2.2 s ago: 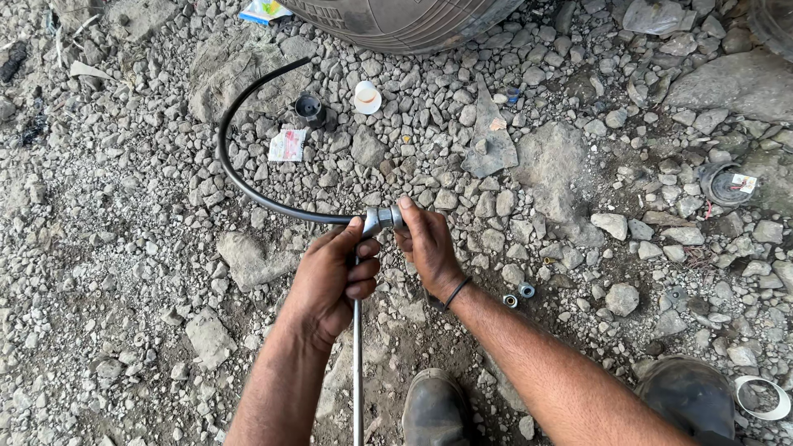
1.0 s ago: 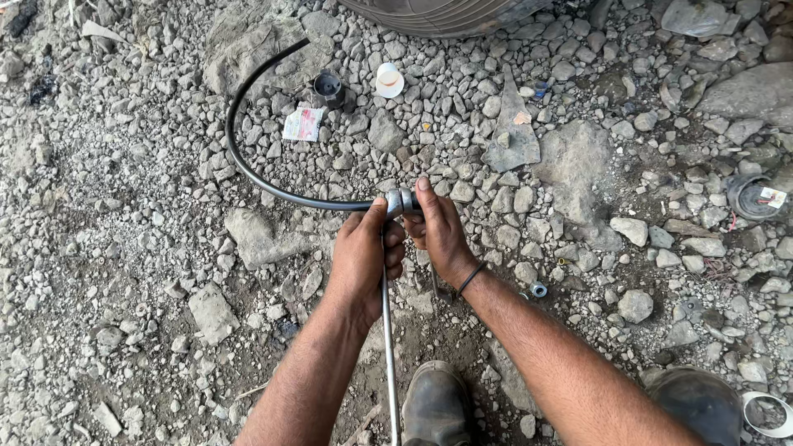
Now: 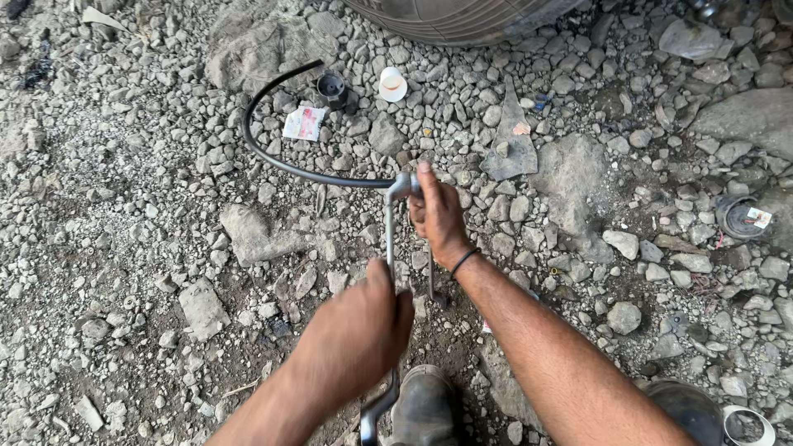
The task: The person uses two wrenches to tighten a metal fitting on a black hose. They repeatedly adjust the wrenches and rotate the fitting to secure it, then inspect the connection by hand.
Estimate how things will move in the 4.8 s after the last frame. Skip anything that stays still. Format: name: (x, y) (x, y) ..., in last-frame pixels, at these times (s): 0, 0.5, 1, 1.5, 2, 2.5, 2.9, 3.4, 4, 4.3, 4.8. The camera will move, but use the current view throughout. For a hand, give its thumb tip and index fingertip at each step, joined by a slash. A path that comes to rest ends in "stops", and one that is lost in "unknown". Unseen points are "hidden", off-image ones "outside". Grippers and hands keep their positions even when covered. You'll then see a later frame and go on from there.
black hose with metal fitting: (254, 146) (254, 152) (276, 172) (270, 172) (264, 132) (247, 124) (241, 116) (246, 118) (245, 126) (243, 119) (248, 99)
long silver offset ring wrench: (392, 304) (384, 290) (370, 304) (390, 298) (406, 257) (408, 246) (396, 234) (393, 233) (394, 236) (390, 236) (359, 280)
dark metal wrench: (430, 248) (423, 244) (421, 241) (428, 245) (432, 227) (433, 225) (430, 223) (426, 224) (428, 227) stops
left hand: (400, 301)/(379, 302) (394, 348)/(367, 341) (385, 340)/(374, 334) (409, 332)/(394, 318) (413, 293)/(398, 279) (417, 261)/(407, 269) (398, 217)/(408, 238) (392, 218)/(405, 235) (387, 223)/(401, 227) (383, 224)/(399, 236) (365, 224)/(376, 196)
right hand: (428, 171)/(404, 200) (427, 180)/(407, 209) (424, 214)/(424, 246) (434, 219)/(426, 254) (447, 169)/(418, 185) (453, 150)/(431, 171) (456, 148)/(441, 178) (448, 154)/(425, 175) (443, 158)/(416, 168) (444, 158)/(416, 167) (446, 157)/(426, 177)

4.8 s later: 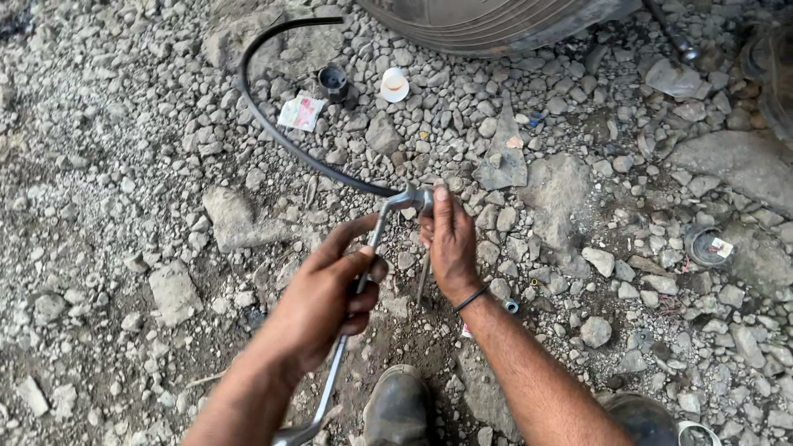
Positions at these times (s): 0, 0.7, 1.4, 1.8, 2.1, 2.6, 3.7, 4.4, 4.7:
black hose with metal fitting: (256, 111) (268, 116) (275, 122) (281, 126) (303, 121) (324, 155) (308, 146) (302, 122) (299, 133)
long silver offset ring wrench: (351, 310) (367, 315) (395, 321) (405, 320) (388, 288) (399, 310) (408, 293) (417, 271) (416, 270)
dark metal wrench: (426, 258) (428, 260) (426, 258) (439, 245) (435, 255) (437, 265) (443, 265) (450, 268) (450, 269)
left hand: (364, 255)/(376, 225) (377, 258)/(389, 230) (398, 257)/(401, 231) (414, 253)/(397, 223) (398, 306)/(383, 244) (417, 323)/(397, 378) (411, 328)/(399, 329) (427, 255)/(421, 277) (423, 258)/(419, 270)
right hand: (446, 194)/(423, 209) (442, 196)/(416, 197) (450, 188)/(422, 194) (456, 206)/(426, 223) (453, 219)/(433, 241) (448, 229)/(435, 259) (477, 203)/(441, 219) stops

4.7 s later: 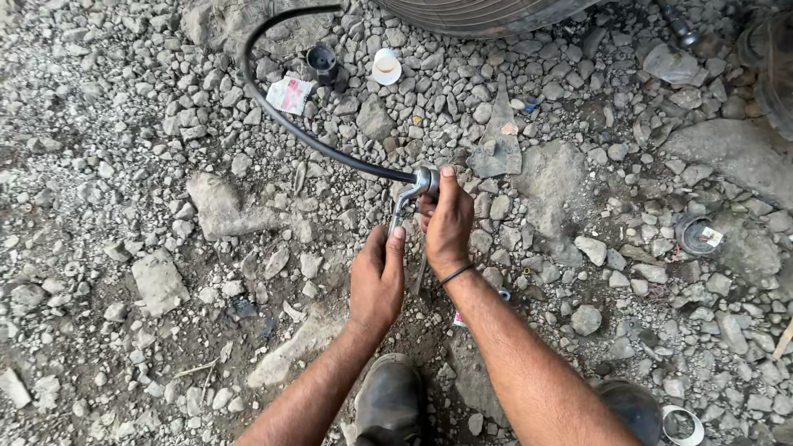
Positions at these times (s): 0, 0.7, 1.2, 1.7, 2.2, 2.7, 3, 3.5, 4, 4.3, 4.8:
black hose with metal fitting: (260, 99) (265, 87) (273, 88) (283, 87) (268, 86) (280, 96) (277, 100) (304, 144) (315, 172) (318, 186) (280, 158)
long silver offset ring wrench: (390, 245) (357, 287) (359, 289) (364, 290) (366, 292) (374, 294) (391, 294) (346, 304) (359, 294) (369, 298) (377, 289)
left hand: (397, 232)/(395, 245) (373, 240)/(373, 232) (395, 239)/(391, 216) (400, 244)/(387, 222) (398, 256)/(377, 232) (403, 255)/(381, 237) (413, 254)/(383, 222) (359, 347)/(348, 355) (374, 321)/(351, 348) (387, 321)/(366, 351) (384, 313)/(371, 306)
right hand: (451, 171)/(422, 193) (453, 171)/(424, 197) (445, 172)/(421, 203) (445, 174)/(419, 201) (440, 173)/(414, 201) (437, 178)/(408, 194) (439, 174)/(408, 192) (428, 190)/(406, 207) (424, 216)/(412, 243) (424, 228)/(414, 259) (426, 213)/(413, 247)

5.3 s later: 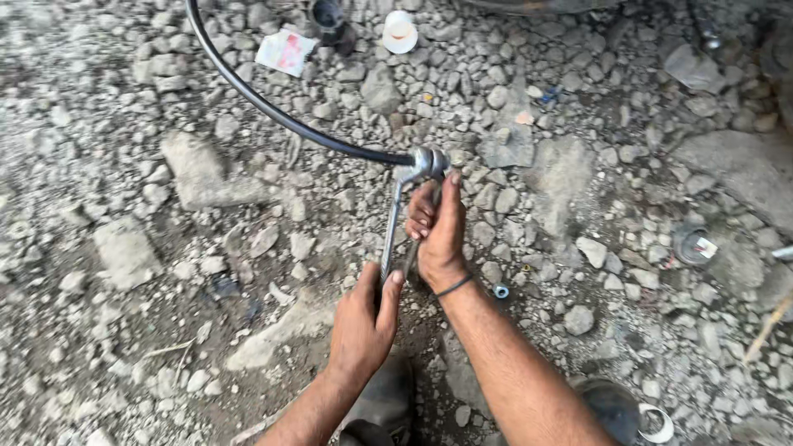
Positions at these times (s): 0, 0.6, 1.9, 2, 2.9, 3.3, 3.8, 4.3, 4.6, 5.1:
black hose with metal fitting: (223, 68) (225, 86) (233, 81) (233, 95) (273, 79) (277, 97) (263, 126) (415, 185) (358, 179) (267, 169)
long silver offset ring wrench: (387, 258) (385, 263) (348, 303) (339, 304) (358, 306) (365, 303) (368, 302) (375, 293) (384, 302) (394, 302)
dark metal wrench: (421, 229) (419, 245) (425, 239) (428, 240) (428, 230) (428, 231) (416, 223) (419, 237) (424, 241) (428, 254)
left hand: (394, 276)/(382, 281) (389, 255)/(398, 270) (371, 269)/(369, 269) (367, 269)/(369, 260) (391, 268)/(375, 274) (388, 280)/(370, 273) (379, 380)/(365, 369) (377, 390)/(347, 375) (405, 350)/(384, 370) (403, 331)/(388, 324)
right hand: (460, 174)/(431, 206) (453, 165)/(421, 191) (446, 177)/(415, 200) (441, 178)/(412, 202) (441, 175)/(407, 192) (435, 174)/(403, 183) (425, 189)/(401, 207) (425, 228)/(407, 253) (430, 224)/(418, 253) (429, 218)/(414, 249)

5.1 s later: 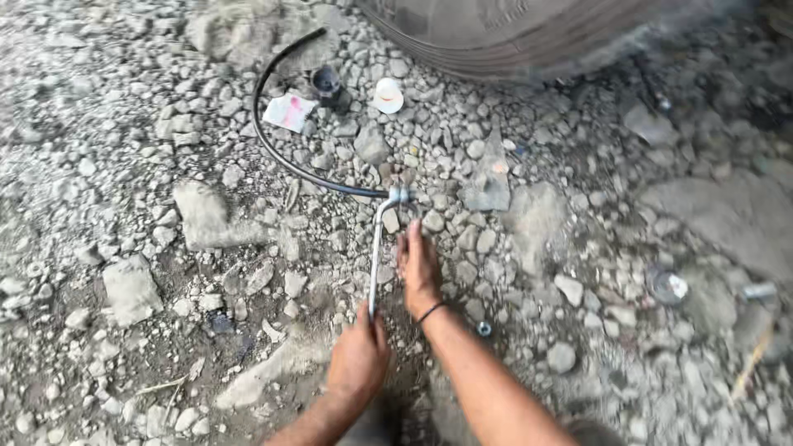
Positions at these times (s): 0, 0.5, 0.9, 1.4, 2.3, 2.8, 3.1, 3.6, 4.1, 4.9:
black hose with metal fitting: (265, 145) (268, 101) (256, 70) (265, 75) (269, 66) (278, 69) (275, 72) (276, 74) (276, 91) (310, 175)
long silver offset ring wrench: (373, 291) (383, 257) (374, 243) (345, 273) (337, 280) (332, 275) (345, 281) (341, 286) (347, 301) (326, 315)
dark metal wrench: (411, 248) (418, 247) (418, 236) (420, 227) (414, 225) (415, 224) (408, 224) (407, 226) (404, 221) (400, 242)
left hand: (378, 320)/(364, 313) (394, 258)/(390, 269) (379, 232)/(382, 252) (371, 243)/(367, 239) (387, 242)/(374, 253) (383, 228)/(366, 250) (391, 254)/(373, 266) (379, 249)/(356, 240) (372, 366)/(353, 353) (337, 360)/(316, 382)
right hand: (416, 213)/(398, 242) (448, 176)/(419, 201) (441, 171)/(414, 198) (440, 171)/(412, 194) (433, 171)/(403, 193) (430, 171)/(402, 192) (423, 172)/(396, 194) (423, 172)/(395, 193) (419, 174)/(393, 192) (405, 216)/(391, 243)

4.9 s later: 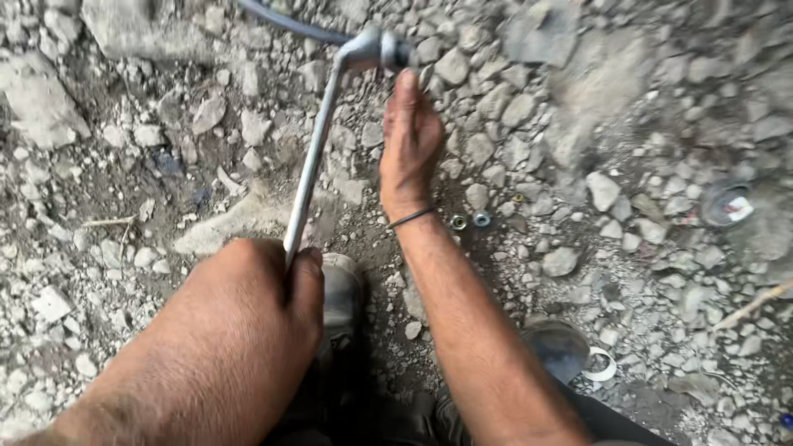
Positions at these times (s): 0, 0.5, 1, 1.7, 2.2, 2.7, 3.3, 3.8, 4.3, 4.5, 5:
black hose with metal fitting: (260, 10) (412, 63) (429, 52) outside outside outside outside outside outside outside outside
long silver offset ring wrench: (295, 229) (310, 241) (328, 241) (364, 165) (356, 171) (353, 153) (342, 163) (322, 166) (241, 206) (209, 199) (272, 210)
dark metal wrench: (404, 124) (411, 128) (424, 125) (415, 96) (405, 130) (409, 155) (406, 151) (417, 152) (411, 128) (395, 125) (396, 128)
left hand: (310, 289)/(288, 309) (323, 292)/(302, 337) (335, 283)/(322, 316) (373, 200)/(365, 213) (368, 197)/(366, 204) (350, 157)/(368, 190) (340, 169)/(355, 198) (320, 173)/(338, 189) (265, 208)/(271, 220) (283, 200)/(274, 230) (315, 223)/(303, 222)
right hand: (411, 83)/(392, 124) (422, 97)/(400, 133) (435, 80)/(410, 122) (446, 28)/(405, 72) (455, 32)/(421, 78) (462, 59)/(429, 106) (463, 21)/(405, 56) (458, 38)/(405, 57) (429, 38)/(388, 69) (418, 43)/(377, 71) (423, 47)/(380, 59)

